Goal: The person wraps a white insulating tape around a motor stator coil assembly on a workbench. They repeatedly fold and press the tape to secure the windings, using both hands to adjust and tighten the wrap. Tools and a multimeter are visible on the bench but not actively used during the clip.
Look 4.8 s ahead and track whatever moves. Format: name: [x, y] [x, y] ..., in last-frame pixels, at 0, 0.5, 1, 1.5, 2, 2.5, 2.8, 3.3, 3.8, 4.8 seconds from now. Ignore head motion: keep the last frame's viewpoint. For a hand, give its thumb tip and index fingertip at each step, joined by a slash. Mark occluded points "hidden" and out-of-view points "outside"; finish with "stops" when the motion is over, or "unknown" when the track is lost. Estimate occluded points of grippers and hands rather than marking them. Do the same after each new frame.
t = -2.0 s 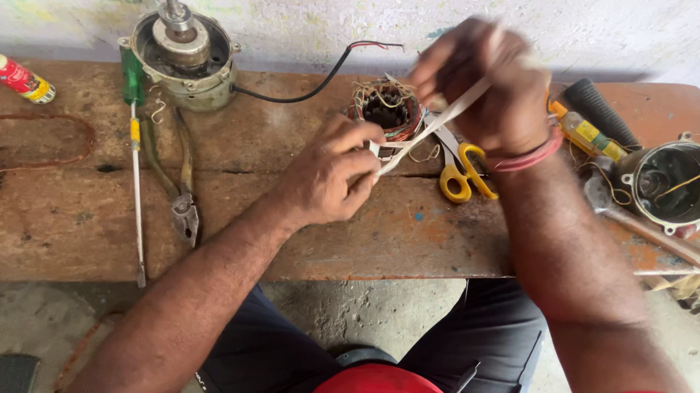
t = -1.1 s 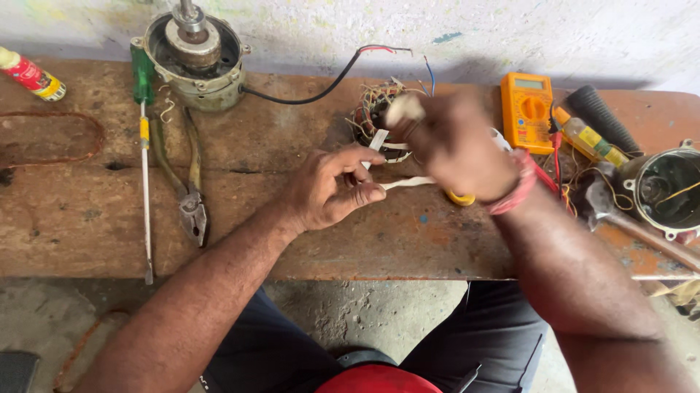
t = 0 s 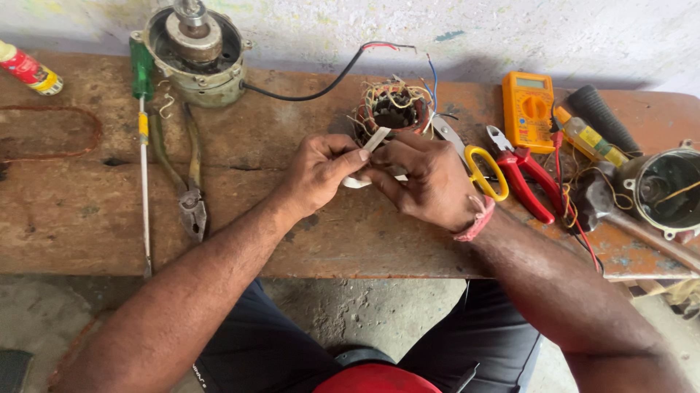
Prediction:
white insulating tape: [357, 181] [354, 182] [375, 180] [374, 180] [372, 181] [381, 177] [400, 173] [398, 178] [436, 107] [381, 138]
left hand: [364, 155]/[366, 168] [364, 158]/[362, 171] [364, 160]/[361, 171] [366, 161]/[361, 171] [369, 161]/[366, 171] [372, 169]/[368, 170] [373, 169]/[368, 170] [365, 157]/[363, 159] [367, 164]/[366, 156] [390, 126]/[392, 115]
right hand: [365, 179]/[378, 166] [378, 206]/[386, 207] [410, 205]/[417, 203] [405, 193]/[412, 194] [393, 165]/[409, 166] [405, 159]/[410, 148] [413, 127]/[396, 110] [398, 124]/[399, 120] outside [392, 122]/[395, 116]

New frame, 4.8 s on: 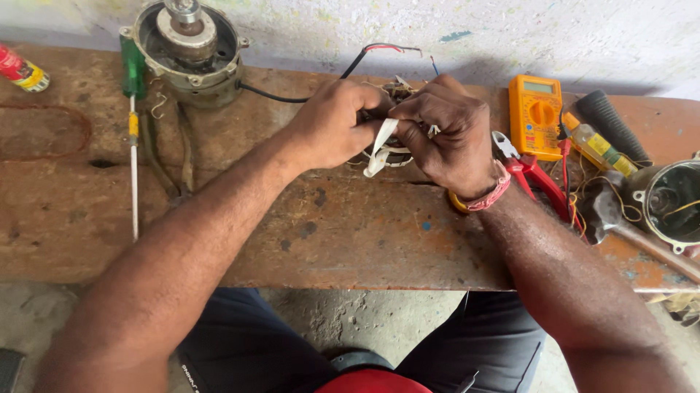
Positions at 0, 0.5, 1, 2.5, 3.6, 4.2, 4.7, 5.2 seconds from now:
white insulating tape: [382, 142] [382, 144] [379, 141] [447, 118] [409, 116] [404, 134] stops
left hand: [391, 130]/[393, 117] [380, 123]/[380, 119] [382, 121]/[380, 117] [363, 155]/[386, 139] [392, 182]/[393, 128] [386, 170]/[390, 136] [393, 172]/[396, 126] [395, 171]/[394, 126]
right hand: [394, 126]/[397, 119] [392, 119]/[396, 118] [418, 114]/[411, 106] [520, 55]/[532, 23] [431, 82]/[421, 113] [428, 52]/[427, 86] stops

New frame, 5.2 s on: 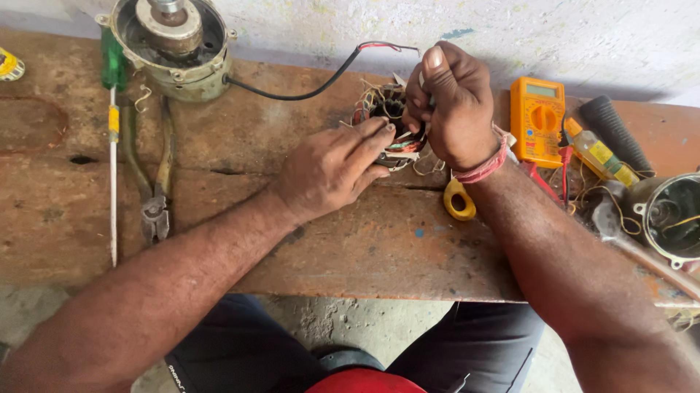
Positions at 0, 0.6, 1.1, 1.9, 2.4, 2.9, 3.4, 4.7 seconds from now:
white insulating tape: [405, 135] [403, 137] [403, 137] [394, 134] [397, 127] [446, 152] [446, 154] [452, 149]
motor stator with copper windings: [392, 128] [390, 127] [391, 128] [392, 122] [394, 126] [395, 123] [403, 124] [410, 120]
left hand: [392, 176]/[392, 129] [386, 172]/[382, 135] [383, 172]/[381, 135] [396, 175]/[382, 58] [382, 157]/[382, 132] [379, 153]/[378, 136] [400, 159]/[397, 137] [418, 143]/[402, 141]
right hand: [435, 49]/[429, 86] [440, 47]/[432, 80] [442, 49]/[432, 81] [451, 50]/[433, 88] [450, 53]/[434, 85] [375, 199]/[386, 195] [364, 212]/[383, 208] [363, 211]/[373, 195]

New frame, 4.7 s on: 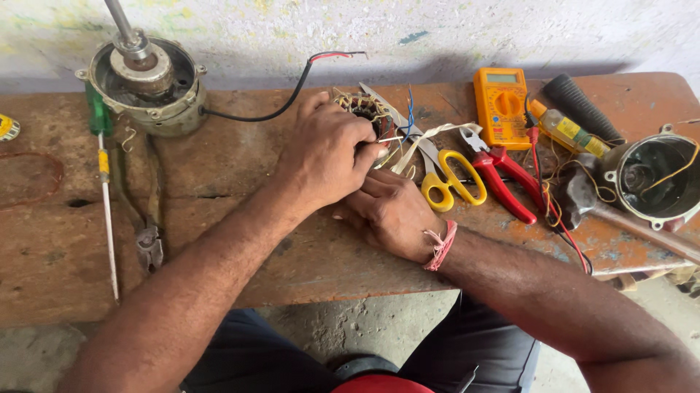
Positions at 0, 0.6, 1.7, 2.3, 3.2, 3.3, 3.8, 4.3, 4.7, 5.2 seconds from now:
white insulating tape: [413, 148] [412, 149] [418, 150] [417, 149] [427, 172] [411, 204] [341, 254] [350, 243] [365, 254] [368, 248]
motor stator with copper windings: [372, 127] [375, 123] [377, 135] [351, 135] stops
left hand: [381, 147]/[366, 148] [392, 165]/[377, 141] [395, 159]/[376, 139] [349, 208]/[354, 183] [342, 203]/[348, 194] [347, 208]/[349, 195] [344, 196]/[346, 186] [340, 188]/[334, 196] [335, 184]/[329, 191] [338, 190]/[331, 197]
right hand: [339, 219]/[346, 202] [340, 218]/[352, 206] [342, 222]/[362, 213] [340, 224]/[345, 214] [541, 21]/[496, 60] [465, 84]/[437, 100] [349, 185]/[350, 160] [371, 199]/[363, 193] [397, 244]/[408, 233] [390, 198]/[402, 199]

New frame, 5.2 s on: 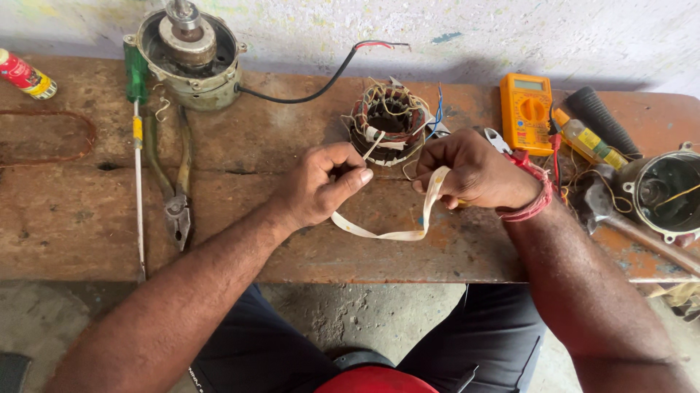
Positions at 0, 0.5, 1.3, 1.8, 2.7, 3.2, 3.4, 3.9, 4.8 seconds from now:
white insulating tape: [392, 235] [390, 231] [391, 232] [392, 232] [393, 238] [394, 235] [393, 235] [403, 216] [401, 215]
left hand: [368, 175]/[360, 182] [369, 178]/[361, 182] [382, 197]/[375, 181] [387, 197]/[368, 176] [392, 200]/[374, 164] [378, 178]/[368, 173] [375, 180]/[364, 174] [386, 188]/[370, 171] [385, 175]/[374, 172]
right hand: [416, 188]/[427, 191] [405, 171]/[410, 172] [413, 177]/[405, 159] [391, 172]/[406, 160] [398, 172]/[389, 162] [382, 172]/[388, 161] [387, 177]/[400, 165] [402, 163]/[407, 157] [427, 156]/[415, 147]

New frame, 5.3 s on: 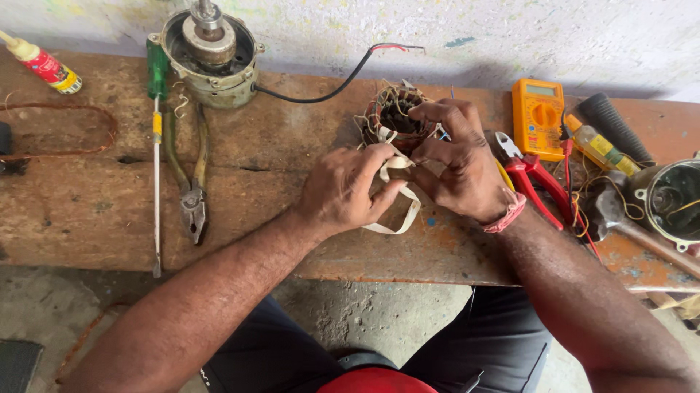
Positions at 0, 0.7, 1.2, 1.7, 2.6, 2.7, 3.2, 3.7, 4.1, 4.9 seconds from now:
white insulating tape: [409, 213] [409, 213] [411, 212] [413, 127] [433, 153] [432, 151] [429, 145] [415, 139] [403, 139] [402, 137]
motor stator with copper windings: [398, 119] [398, 119] [396, 123] [408, 117] [411, 127] stops
left hand: [401, 184]/[392, 153] [394, 169]/[385, 167] [394, 169]/[386, 172] [404, 176]/[407, 164] [387, 120]/[398, 114] [396, 121]/[403, 112] [403, 119]/[409, 114] [402, 110]/[407, 106] [388, 117]/[403, 110] [396, 122]/[405, 120]
right hand: [404, 173]/[411, 162] [449, 121]/[448, 118] [396, 130]/[395, 122] [503, 69]/[519, 58] [428, 103]/[429, 97] [428, 101]/[431, 93] [433, 98]/[434, 84] [429, 101]/[440, 85] [427, 101]/[437, 91] [431, 97]/[429, 90]

